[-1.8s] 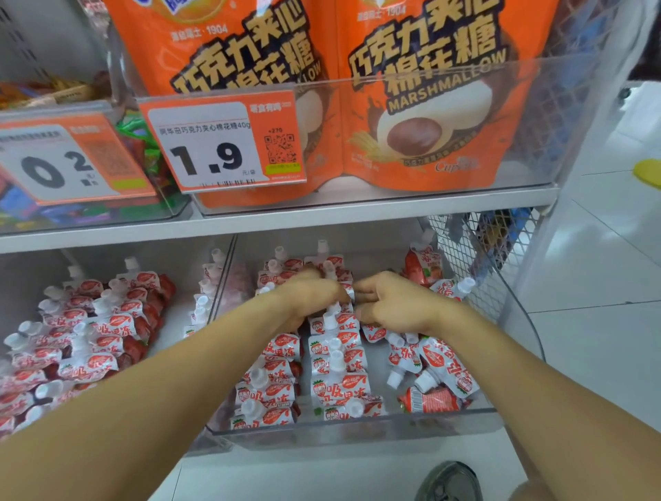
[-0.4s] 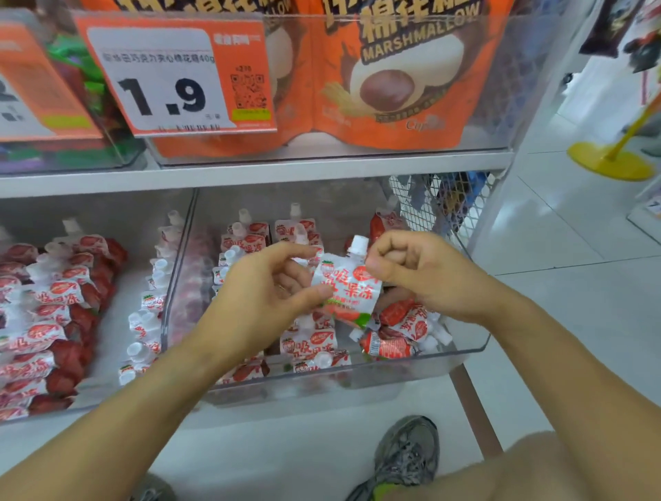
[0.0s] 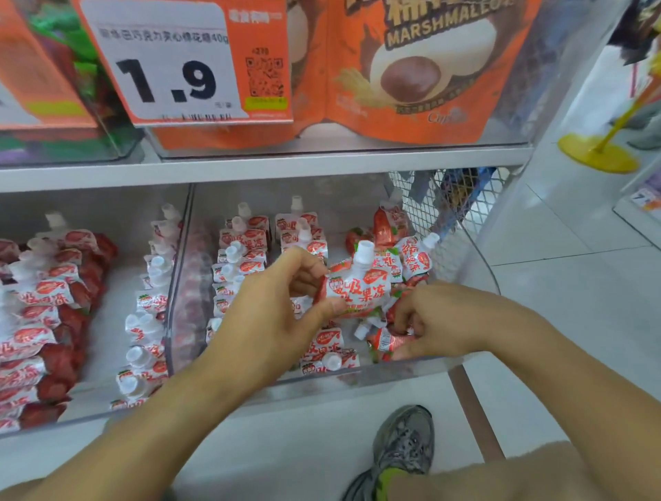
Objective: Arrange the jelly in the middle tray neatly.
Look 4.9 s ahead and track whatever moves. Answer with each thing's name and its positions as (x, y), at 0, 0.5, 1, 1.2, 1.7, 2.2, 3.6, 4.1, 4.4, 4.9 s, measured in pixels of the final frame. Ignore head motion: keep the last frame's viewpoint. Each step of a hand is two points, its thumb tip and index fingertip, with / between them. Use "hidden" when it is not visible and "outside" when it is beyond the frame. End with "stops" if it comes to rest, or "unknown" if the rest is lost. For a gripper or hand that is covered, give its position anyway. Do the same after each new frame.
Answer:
red and white jelly pouch: (356, 288) (310, 274) (285, 297) (290, 303) (314, 310) (328, 301) (277, 293) (283, 295) (278, 291) (288, 295)
red and white jelly pouch: (398, 310) (375, 278) (371, 271) (354, 272) (325, 277) (315, 263) (245, 268) (254, 270) (247, 268) (256, 272)
red and white jelly pouch: (388, 343) (388, 343) (388, 343) hidden hidden hidden (391, 316) (403, 322) stops
left hand: (345, 302)/(328, 278) (294, 255)/(304, 252) (279, 274)/(290, 263) (311, 339)/(315, 284) (343, 345)/(319, 264) (366, 345)/(332, 257) (306, 314)/(274, 273) (314, 314)/(283, 273) (308, 311)/(277, 271) (315, 315)/(283, 275)
right hand: (391, 358)/(405, 339) (390, 253)/(395, 274) (348, 288)/(365, 257) (349, 308)/(335, 273) (355, 295)/(335, 274) (351, 300)/(343, 243) (387, 359)/(393, 305) (379, 344)/(389, 313) (392, 295)/(391, 299) (383, 337)/(383, 319)

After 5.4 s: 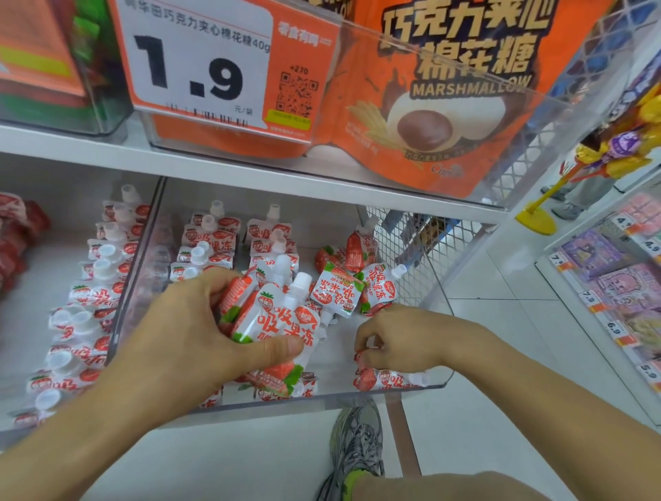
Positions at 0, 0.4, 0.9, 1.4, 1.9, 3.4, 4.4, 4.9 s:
red and white jelly pouch: (242, 295) (231, 293) (226, 290) (227, 294) (231, 293) (233, 296) (234, 302) (244, 293)
red and white jelly pouch: (337, 290) (337, 290) (336, 292) (364, 336) (375, 340) stops
red and white jelly pouch: (378, 286) (378, 286) (378, 286) (378, 286) (378, 286) (371, 283) (360, 299) (364, 298)
left hand: (303, 350)/(269, 305) (292, 351)/(262, 300) (289, 349)/(257, 300) (291, 353)/(257, 303) (292, 354)/(259, 305) (299, 363)/(260, 307) (296, 371)/(255, 313) (306, 367)/(273, 302)
right hand: (360, 355)/(356, 352) (359, 371)/(357, 353) (328, 335)/(324, 284) (384, 330)/(359, 322) (357, 328)/(378, 338) (372, 302)/(403, 311) (352, 311)/(345, 287) (357, 289)/(364, 265)

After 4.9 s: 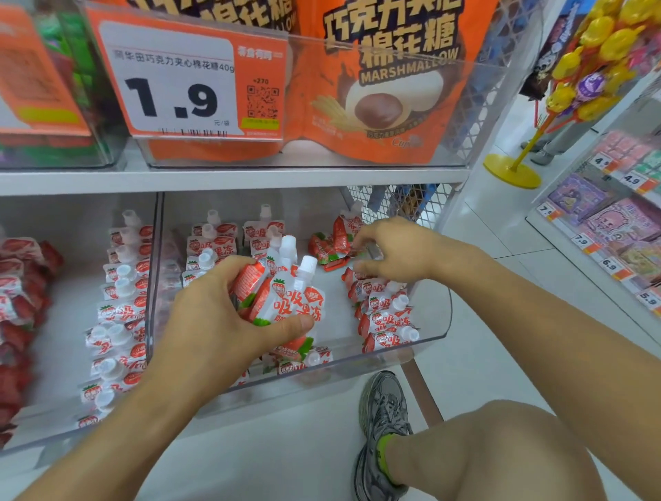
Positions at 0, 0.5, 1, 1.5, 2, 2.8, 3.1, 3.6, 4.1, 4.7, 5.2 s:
red and white jelly pouch: (281, 301) (278, 291) (265, 292) (257, 292) (258, 294) (271, 287) (292, 266) (328, 254) (345, 237) (344, 239) (357, 233)
red and white jelly pouch: (252, 279) (252, 271) (237, 271) (226, 270) (229, 272) (245, 265) (271, 244) (316, 230) (344, 221) (340, 227) (356, 221)
red and white jelly pouch: (346, 231) (346, 244) (328, 251) (320, 242) (318, 219) (348, 251) stops
red and white jelly pouch: (326, 251) (326, 251) (323, 261) (321, 267) (328, 243) (347, 258) (349, 259) (351, 260) stops
left hand: (316, 330)/(278, 283) (310, 319)/(272, 273) (298, 319)/(257, 266) (292, 320)/(249, 270) (294, 323)/(252, 263) (309, 314)/(265, 261) (325, 289)/(290, 238) (350, 271)/(311, 201) (379, 310)/(364, 289) (391, 304)/(361, 283) (358, 223)/(344, 215)
right hand: (353, 265)/(356, 244) (338, 265)/(356, 243) (311, 238)/(345, 243) (311, 265)/(342, 250) (329, 240)/(329, 212) (339, 257)/(343, 240) (346, 295)/(302, 226) (337, 277)/(331, 234) (332, 248)/(340, 209) (344, 245)/(332, 203) (381, 276)/(377, 261)

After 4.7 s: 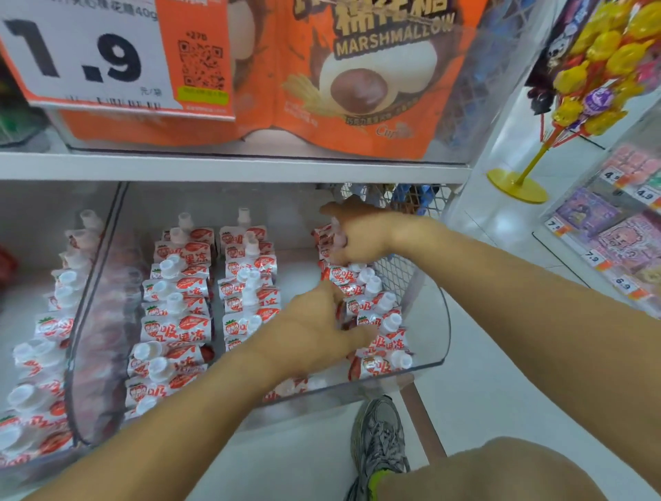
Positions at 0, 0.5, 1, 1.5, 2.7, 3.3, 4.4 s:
red and white jelly pouch: (333, 248) (346, 242) stops
red and white jelly pouch: (327, 234) (345, 229) stops
left hand: (380, 324)/(347, 298) (348, 231)/(335, 222) (350, 225)/(341, 241) (356, 216)/(341, 225) (341, 251)/(319, 264) (392, 337)/(382, 333) (385, 254)/(362, 255)
right hand: (332, 254)/(320, 209) (372, 291)/(368, 273) (356, 294)/(365, 253) (350, 291)/(352, 250) (367, 337)/(364, 262) (409, 369)/(427, 285) (417, 331)/(412, 261)

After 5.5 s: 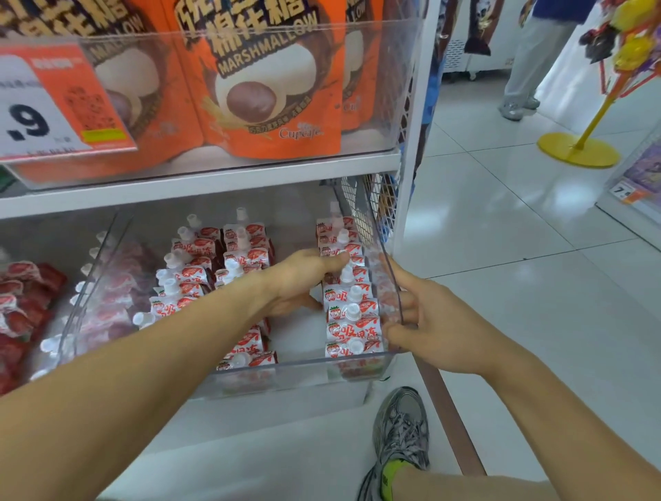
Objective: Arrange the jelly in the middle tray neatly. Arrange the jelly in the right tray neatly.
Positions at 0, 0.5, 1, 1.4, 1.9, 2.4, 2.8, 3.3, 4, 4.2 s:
left hand: (359, 254)/(347, 253) (369, 311)/(375, 310) (272, 304)/(258, 272) (243, 333)/(209, 336) (251, 345)/(249, 291) (260, 339)/(266, 297) (251, 275)/(241, 268) (238, 243)/(217, 250) (243, 234)/(223, 232) (246, 234)/(234, 232)
right hand: (374, 322)/(367, 246) (378, 327)/(368, 247) (384, 269)/(402, 224) (222, 342)/(267, 279) (250, 364)/(247, 304) (233, 359)/(252, 311) (218, 322)/(272, 253) (235, 236)/(265, 243) (243, 240)/(263, 238) (249, 228)/(263, 232)

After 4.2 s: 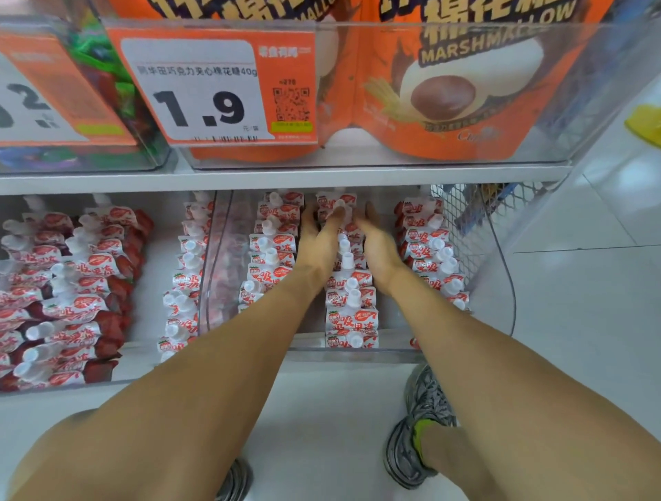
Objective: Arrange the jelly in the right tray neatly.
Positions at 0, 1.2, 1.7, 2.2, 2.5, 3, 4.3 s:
left hand: (340, 209)/(320, 201) (350, 219)/(335, 218) (358, 245)/(331, 242) (370, 271)/(348, 268) (360, 280)/(335, 267) (218, 300)/(215, 283) (217, 307)/(214, 264)
right hand: (348, 205)/(348, 204) (363, 220)/(369, 209) (355, 242)/(369, 236) (357, 287)/(367, 269) (363, 283)/(379, 259) (269, 251)/(297, 244) (238, 214)/(262, 227)

